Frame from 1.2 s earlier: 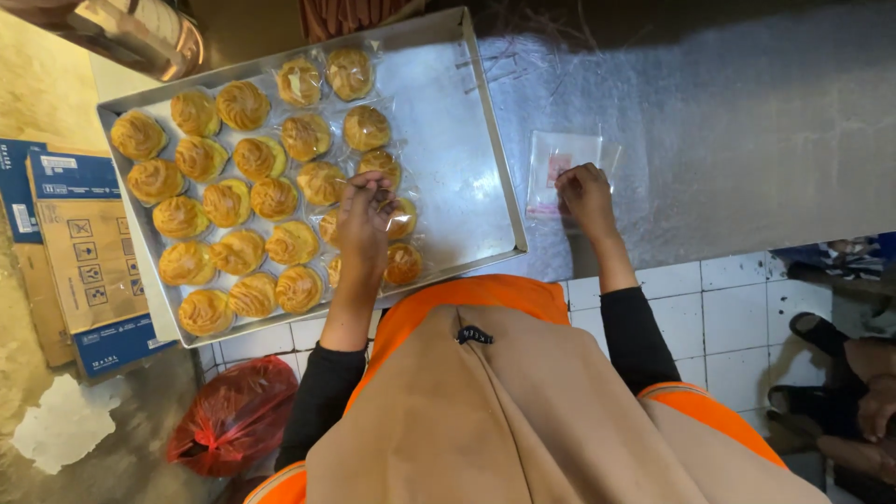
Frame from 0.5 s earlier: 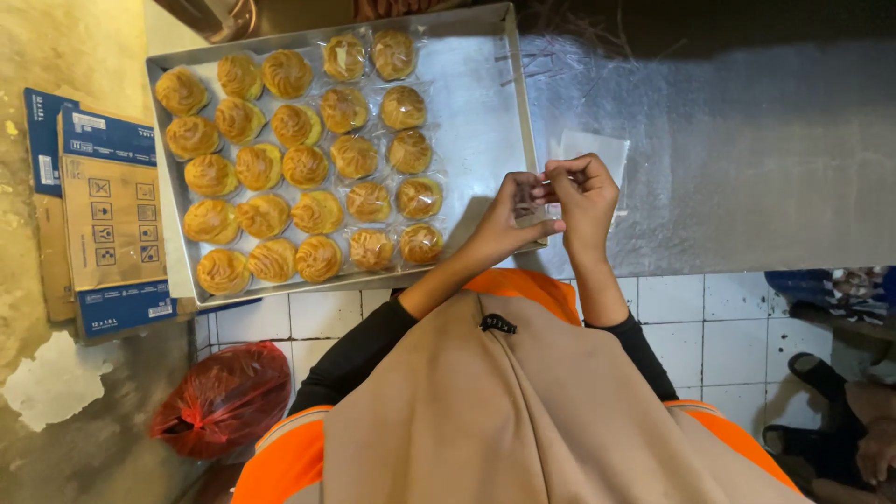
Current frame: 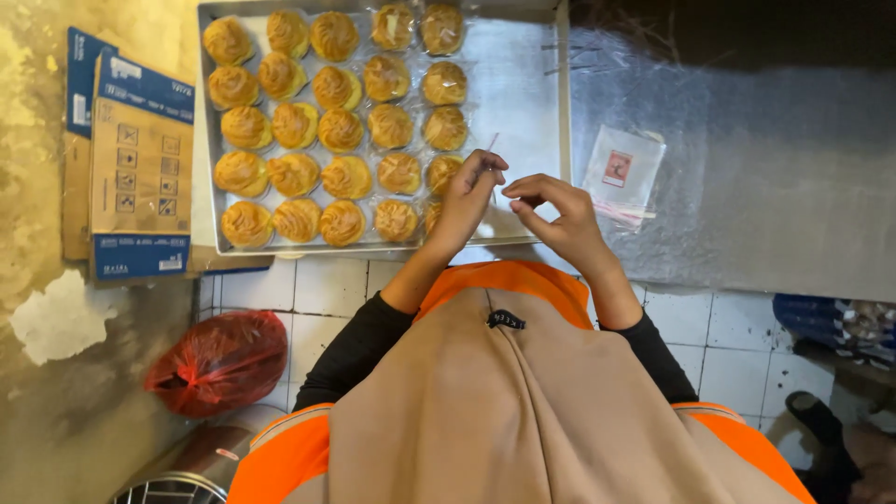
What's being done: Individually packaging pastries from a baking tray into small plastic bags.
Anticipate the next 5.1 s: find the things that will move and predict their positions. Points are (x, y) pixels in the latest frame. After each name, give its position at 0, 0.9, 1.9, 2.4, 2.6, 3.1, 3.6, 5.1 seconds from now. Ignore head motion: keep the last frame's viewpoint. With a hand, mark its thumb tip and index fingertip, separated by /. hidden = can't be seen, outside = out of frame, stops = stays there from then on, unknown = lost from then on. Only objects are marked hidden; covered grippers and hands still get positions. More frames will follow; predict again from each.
small clear plastic bag: (494, 179) (414, 207) (350, 173) (256, 232) (254, 236) (285, 216) (316, 209) (401, 223)
golden cream puff pastry: (342, 223) (342, 223) (338, 225) (337, 226) (352, 219) (349, 214) (357, 216) (380, 247)
left hand: (493, 176)/(506, 168) (414, 220)/(405, 194) (346, 233)/(319, 204) (200, 261)/(196, 233) (195, 268)/(191, 237) (216, 246)/(221, 215) (254, 237)/(238, 213) (346, 225)/(340, 210)
right hand: (513, 200)/(515, 191) (406, 238)/(386, 230) (350, 237)/(327, 193) (324, 232)/(306, 218) (352, 236)/(329, 203) (354, 249)/(328, 206) (354, 238)/(344, 188) (365, 228)/(371, 230)

